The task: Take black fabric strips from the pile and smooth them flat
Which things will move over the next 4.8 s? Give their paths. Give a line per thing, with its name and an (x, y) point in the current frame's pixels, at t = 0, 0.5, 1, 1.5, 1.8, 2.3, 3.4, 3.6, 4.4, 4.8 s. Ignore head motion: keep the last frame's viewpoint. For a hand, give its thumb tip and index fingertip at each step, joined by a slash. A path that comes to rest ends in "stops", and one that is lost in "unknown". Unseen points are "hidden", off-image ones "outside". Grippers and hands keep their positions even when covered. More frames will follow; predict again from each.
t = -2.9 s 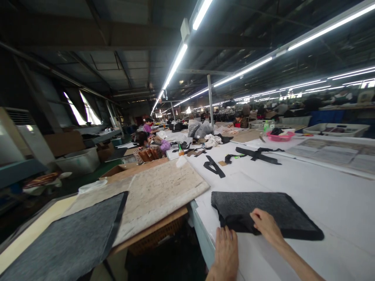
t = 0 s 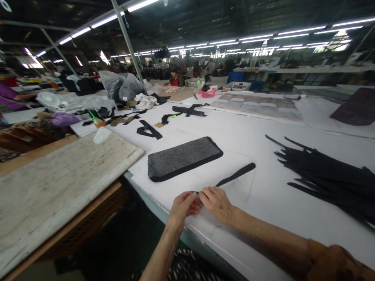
black fabric strip: (229, 179) (227, 191) (218, 190) (214, 192) (212, 183) (200, 190) (212, 182) stops
left hand: (198, 190)/(196, 196) (198, 200)/(195, 199) (195, 200)/(192, 201) (175, 211)/(172, 211) (183, 207)/(184, 208) (168, 215)/(168, 223) (183, 209)/(186, 208) (180, 211)/(184, 208) (175, 204)/(180, 205) (177, 212)/(182, 210)
right hand: (206, 195)/(203, 199) (211, 211)/(205, 209) (234, 193)/(223, 191) (232, 194)/(224, 192) (230, 182)/(222, 180) (222, 188)/(212, 189) (214, 183)/(210, 183) (197, 194)/(193, 195) (190, 196)/(189, 199) (191, 197)/(192, 200)

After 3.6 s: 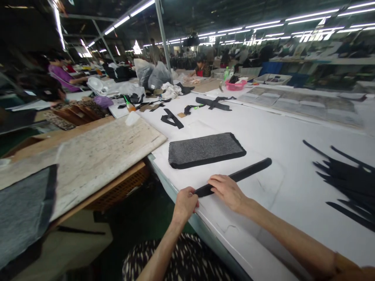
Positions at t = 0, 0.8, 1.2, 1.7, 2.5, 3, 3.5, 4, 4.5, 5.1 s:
black fabric strip: (234, 177) (231, 180) (232, 178) (232, 178) (235, 181) (221, 185) (217, 189) (205, 199) (192, 209) (192, 208)
left hand: (195, 199)/(199, 198) (190, 191)/(195, 193) (192, 199)/(196, 198) (193, 201)/(196, 198) (178, 208)/(190, 199) (182, 200)/(181, 210) (177, 204)/(177, 211) (170, 212)/(168, 220) (163, 222)/(160, 230) (187, 209)/(187, 217)
right hand: (214, 187)/(209, 187) (205, 187)/(204, 190) (207, 188)/(206, 191) (207, 191)/(203, 191) (212, 190)/(205, 189) (194, 200)/(189, 200) (207, 194)/(204, 196) (216, 192)/(212, 194) (202, 200)/(201, 202) (204, 198)/(203, 201)

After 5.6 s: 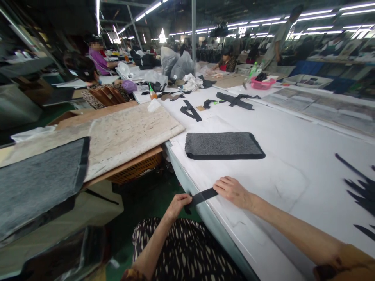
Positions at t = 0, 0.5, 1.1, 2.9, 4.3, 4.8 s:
black fabric strip: (199, 197) (186, 203) (188, 207) hidden hidden hidden
black fabric strip: hidden hidden hidden hidden (227, 161) (293, 146)
left hand: (193, 198)/(191, 205) (173, 206)/(168, 216) (183, 206)/(178, 218) (199, 184)/(203, 183) (199, 173)/(203, 165) (195, 169)/(203, 162)
right hand: (218, 187)/(216, 190) (213, 190)/(213, 193) (211, 189)/(203, 189) (233, 165)/(230, 164) (205, 155)/(202, 159) (322, 134)/(329, 139)

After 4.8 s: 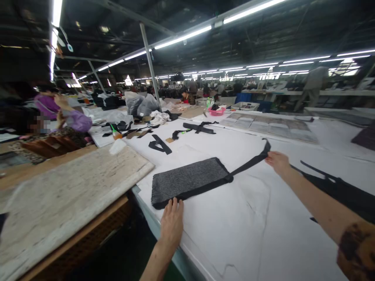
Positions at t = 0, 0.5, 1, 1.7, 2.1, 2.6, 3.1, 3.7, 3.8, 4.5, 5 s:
black fabric strip: (251, 163) (240, 181) (225, 205) (223, 209) (225, 207) (224, 211) (226, 209) (224, 210) (223, 209) (221, 210) (225, 205)
left hand: (171, 215)/(180, 202) (177, 213)/(186, 201) (187, 210)/(188, 216) (179, 235)/(181, 222) (181, 230)/(181, 220) (186, 228)/(185, 219) (179, 225)/(179, 220) (187, 232)/(188, 237) (188, 231)/(189, 237) (186, 226)/(185, 233) (191, 226)/(192, 233)

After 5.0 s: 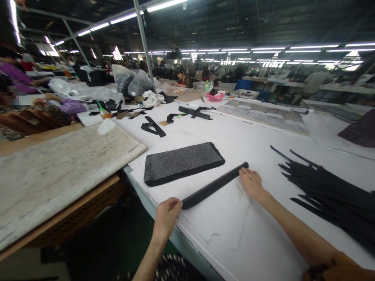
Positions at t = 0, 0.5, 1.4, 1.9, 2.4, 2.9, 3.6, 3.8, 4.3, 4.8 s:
left hand: (181, 204)/(181, 209) (175, 208)/(178, 212) (172, 218)/(171, 216) (165, 214)/(170, 209) (167, 213)/(174, 213) (168, 213)/(173, 215) (171, 220)/(173, 221) (171, 221)/(174, 220) (171, 223)/(179, 214) (154, 230)/(163, 224)
right hand: (246, 177)/(239, 175) (209, 190)/(206, 190) (184, 203)/(185, 206) (183, 204)/(184, 206) (183, 205)/(182, 208) (184, 202)/(184, 207) (189, 206)/(188, 207) (188, 206)/(187, 207) (187, 206)/(184, 207) (191, 205)/(183, 207)

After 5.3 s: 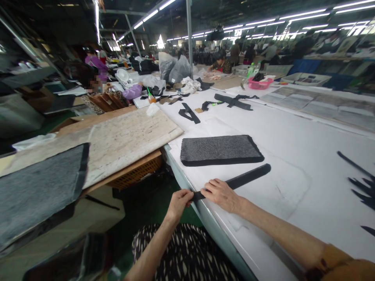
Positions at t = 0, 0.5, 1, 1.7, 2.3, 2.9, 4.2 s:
black fabric strip: (233, 183) (231, 185) (223, 191) (205, 203) (203, 203) (206, 202) (190, 207)
left hand: (195, 193)/(194, 200) (193, 196)/(192, 201) (185, 202)/(184, 208) (178, 215)/(176, 219) (201, 199)/(199, 207) (198, 201)/(196, 208) (180, 209)/(176, 220)
right hand: (207, 193)/(205, 195) (208, 193)/(208, 196) (218, 191)/(214, 192) (211, 196)/(209, 200) (209, 197)/(209, 200) (229, 191)/(225, 194) (223, 185)/(214, 188)

